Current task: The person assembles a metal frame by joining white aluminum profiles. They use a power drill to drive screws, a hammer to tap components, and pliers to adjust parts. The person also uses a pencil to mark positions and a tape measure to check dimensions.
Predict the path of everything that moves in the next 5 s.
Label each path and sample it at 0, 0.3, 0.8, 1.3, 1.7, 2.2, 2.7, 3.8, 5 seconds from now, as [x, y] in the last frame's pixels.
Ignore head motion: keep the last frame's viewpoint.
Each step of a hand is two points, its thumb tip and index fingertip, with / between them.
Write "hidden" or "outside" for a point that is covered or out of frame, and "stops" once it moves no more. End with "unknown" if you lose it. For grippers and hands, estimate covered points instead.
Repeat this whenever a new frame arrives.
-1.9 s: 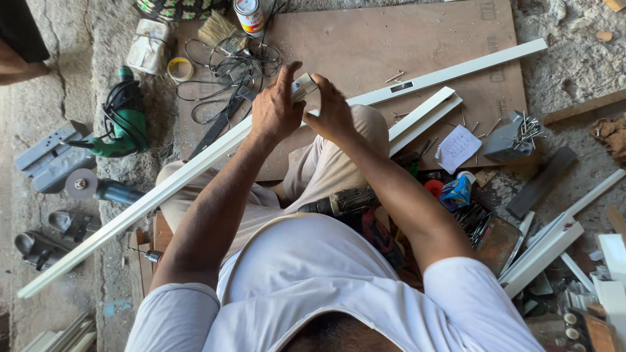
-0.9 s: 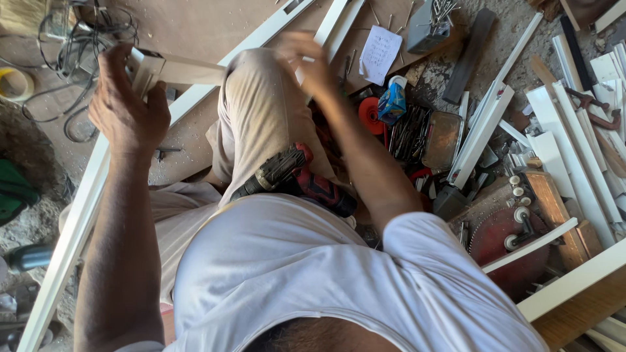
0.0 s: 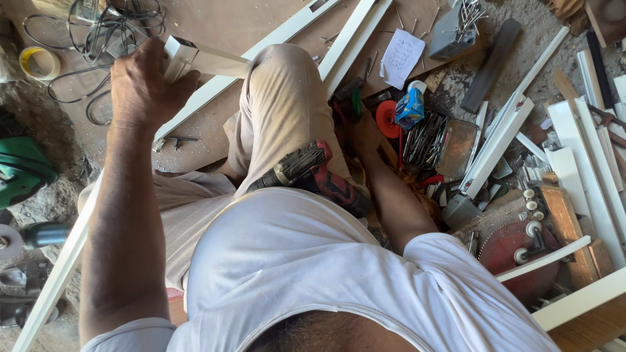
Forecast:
long white aluminum profile: [83, 223] [87, 211] [83, 217] [79, 226] [86, 229] [84, 226] [83, 225] [86, 223] [72, 234]
red-handled pliers: hidden hidden [354, 115] [334, 69] [226, 55] [226, 48] [231, 59] [353, 124] hidden
screwdriver with yellow shaft and green handle: [356, 102] [356, 102] [356, 102] [356, 102] [356, 102] [356, 102] [356, 102] [356, 102] [371, 125]
left hand: [191, 74]/[166, 64] [187, 69]/[158, 56] [180, 71]/[162, 47] [185, 74]/[164, 52] [196, 70]/[170, 56] [199, 69]/[174, 55] [203, 60]/[186, 50] [200, 58]/[180, 45] [179, 66]/[168, 29]
right hand: [340, 112]/[361, 114] [335, 132]/[348, 130] [361, 124]/[364, 118] [328, 67]/[323, 74] [262, 91]/[242, 39] [264, 89]/[238, 39] [265, 99]/[239, 52] [349, 135]/[353, 108] [357, 142]/[367, 136]

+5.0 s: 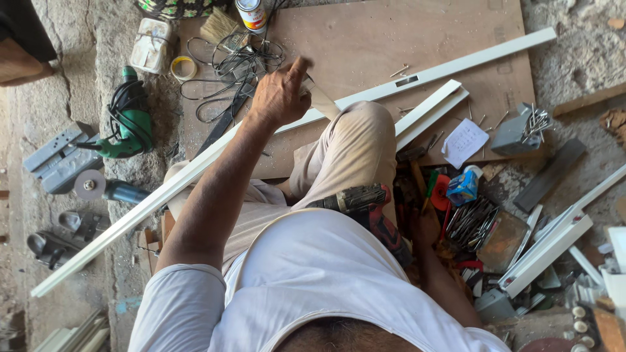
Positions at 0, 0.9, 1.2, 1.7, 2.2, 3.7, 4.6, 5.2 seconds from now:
long white aluminum profile: [171, 188] [154, 200] [146, 203] [145, 202] [143, 203] [137, 208] [140, 205] [146, 201]
short white aluminum profile: [323, 100] [316, 109] [309, 110] [306, 112] [311, 113] [317, 116] stops
screwdriver with yellow shaft and green handle: [429, 191] [351, 53] [320, 40] [272, 21] [266, 5] [258, 56] [254, 53] [262, 62]
left hand: [301, 92]/[307, 65] [305, 101]/[299, 70] [290, 79]/[292, 66] [294, 81]/[296, 73] [309, 98]/[303, 81] [317, 104]/[299, 71] [317, 92]/[299, 93] [319, 91]/[297, 91]
right hand: [409, 203]/[420, 201] [327, 1]/outside unknown

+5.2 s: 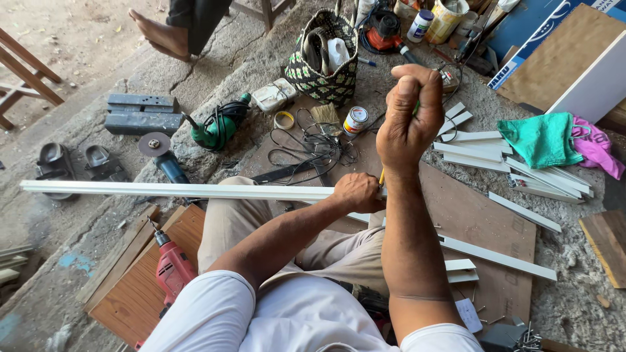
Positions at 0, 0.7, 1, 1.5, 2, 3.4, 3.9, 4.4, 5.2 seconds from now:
long white aluminum profile: [203, 191] [201, 192] [205, 191] [207, 191] [203, 192] [213, 194] [216, 193] [211, 193] [234, 192]
screwdriver with yellow shaft and green handle: [385, 166] [394, 160] [395, 147] [393, 155] [389, 164] hidden hidden hidden hidden
left hand: [388, 204]/[369, 193] [388, 211]/[372, 198] [389, 211]/[371, 199] [391, 210]/[374, 197] [389, 210]/[374, 196] [368, 203]/[368, 190] [373, 204]/[375, 191] [373, 206]/[376, 187] [240, 170]/[213, 161]
right hand: [407, 81]/[398, 73] [431, 111]/[410, 129] [418, 71]/[408, 105] [420, 68]/[409, 99] [423, 75]/[412, 107] [392, 303]/[399, 295] [378, 229]/[398, 209] [371, 212]/[394, 192] [379, 209]/[394, 188]

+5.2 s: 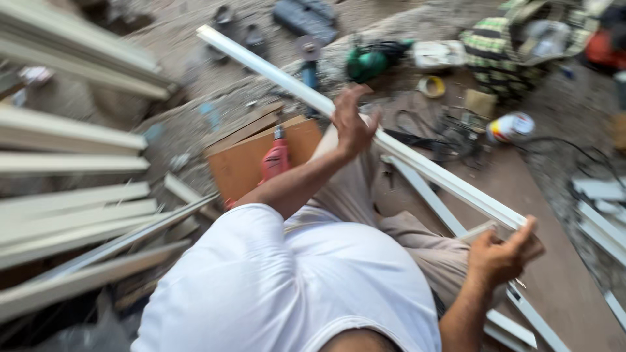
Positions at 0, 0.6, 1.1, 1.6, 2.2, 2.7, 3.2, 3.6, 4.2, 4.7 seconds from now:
long white aluminum profile: [362, 127] [354, 120] [420, 132] [539, 223] [536, 232] [542, 251] [498, 214] [471, 196] [464, 199] [451, 200]
short white aluminum profile: [481, 233] [482, 239] [576, 310] outside outside outside outside outside outside outside
left hand: [380, 110]/[364, 87] [329, 90]/[331, 97] [405, 107]/[408, 111] [377, 95]/[384, 111] [341, 72]/[351, 77] [352, 92]/[361, 94] [345, 96]/[357, 107] [343, 95]/[359, 110] [347, 100]/[361, 113] [344, 103]/[357, 113]
right hand: [492, 229]/[530, 220] [500, 245]/[526, 253] [513, 228]/[506, 214] [585, 266]/[577, 253] outside/[614, 305] [582, 296]/[571, 278] [539, 316]/[542, 315] [458, 296]/[446, 303] [452, 290]/[444, 298] [453, 292]/[453, 299]

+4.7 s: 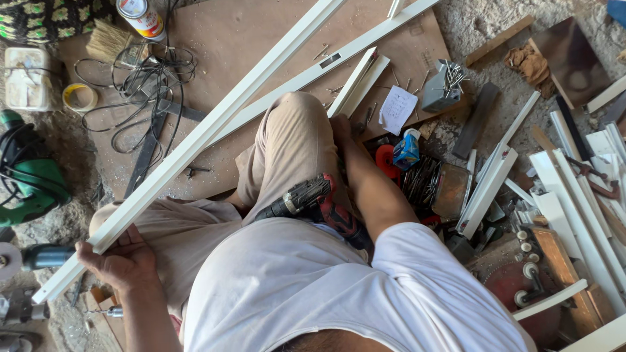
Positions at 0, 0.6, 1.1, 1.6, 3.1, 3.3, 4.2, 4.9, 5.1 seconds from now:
long white aluminum profile: [223, 112] [222, 111] [219, 117] [219, 118] [224, 116] [217, 121] [260, 86] [223, 139] [218, 149]
short white aluminum profile: [396, 8] hidden hidden [389, 17] [385, 15] [385, 11] outside [330, 71] [333, 69]
short white aluminum profile with red rollers: [352, 83] [363, 89] [370, 95] [374, 91] [313, 109] [301, 109] [217, 166] [137, 258] [134, 260]
left hand: [75, 246]/[99, 220] [71, 246]/[99, 214] [74, 245]/[100, 213] [72, 245]/[98, 216] [77, 245]/[101, 216] [77, 244]/[101, 217] [93, 237]/[108, 225] [94, 236]/[109, 221] [92, 241]/[109, 225]
right hand: [321, 120]/[328, 120] [352, 124]/[379, 100] [382, 112]/[366, 118] [376, 116]/[378, 110] [349, 127]/[358, 115] [333, 126]/[342, 111] [233, 160]/[232, 139] [168, 242]/[153, 227] [163, 247]/[149, 232]

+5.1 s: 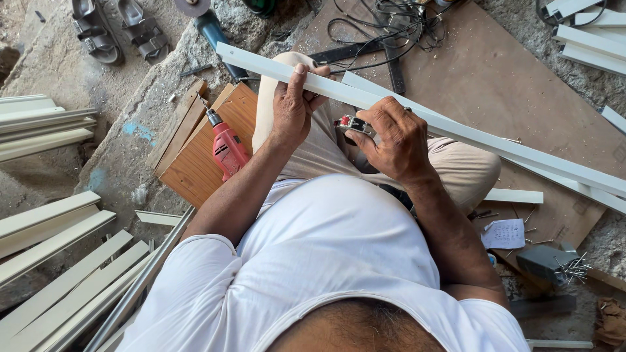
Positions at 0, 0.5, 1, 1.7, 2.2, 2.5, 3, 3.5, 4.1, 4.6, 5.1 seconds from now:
long white aluminum profile: [440, 124] [454, 127] [459, 133] [472, 125] [480, 111] [552, 106] [567, 90] [558, 82] [546, 81] [546, 80] [547, 73]
short white aluminum profile: [615, 189] outside outside outside outside outside outside outside outside stops
short white aluminum profile with red rollers: [354, 125] [339, 110] [331, 104] [321, 91] [332, 114] [344, 112] [346, 94] [339, 63] [343, 63] [342, 52] [338, 50]
left hand: [298, 68]/[309, 71] [302, 68]/[310, 64] [295, 59]/[308, 59] [298, 42]/[315, 49] [322, 58]/[331, 78] [337, 49]/[333, 49] [341, 26]/[340, 30] [292, 4]/[327, 9] outside/[331, 8] outside/[326, 5] [347, 49]/[341, 19]
right hand: [346, 134]/[360, 117] [332, 119]/[345, 98] [320, 117]/[334, 94] [455, 149]/[453, 135] [505, 118]/[502, 120] [564, 104]/[557, 108] [585, 84]/[555, 81] [592, 78]/[568, 74] [610, 84]/[576, 84] [597, 78]/[567, 78] [599, 70]/[567, 71]

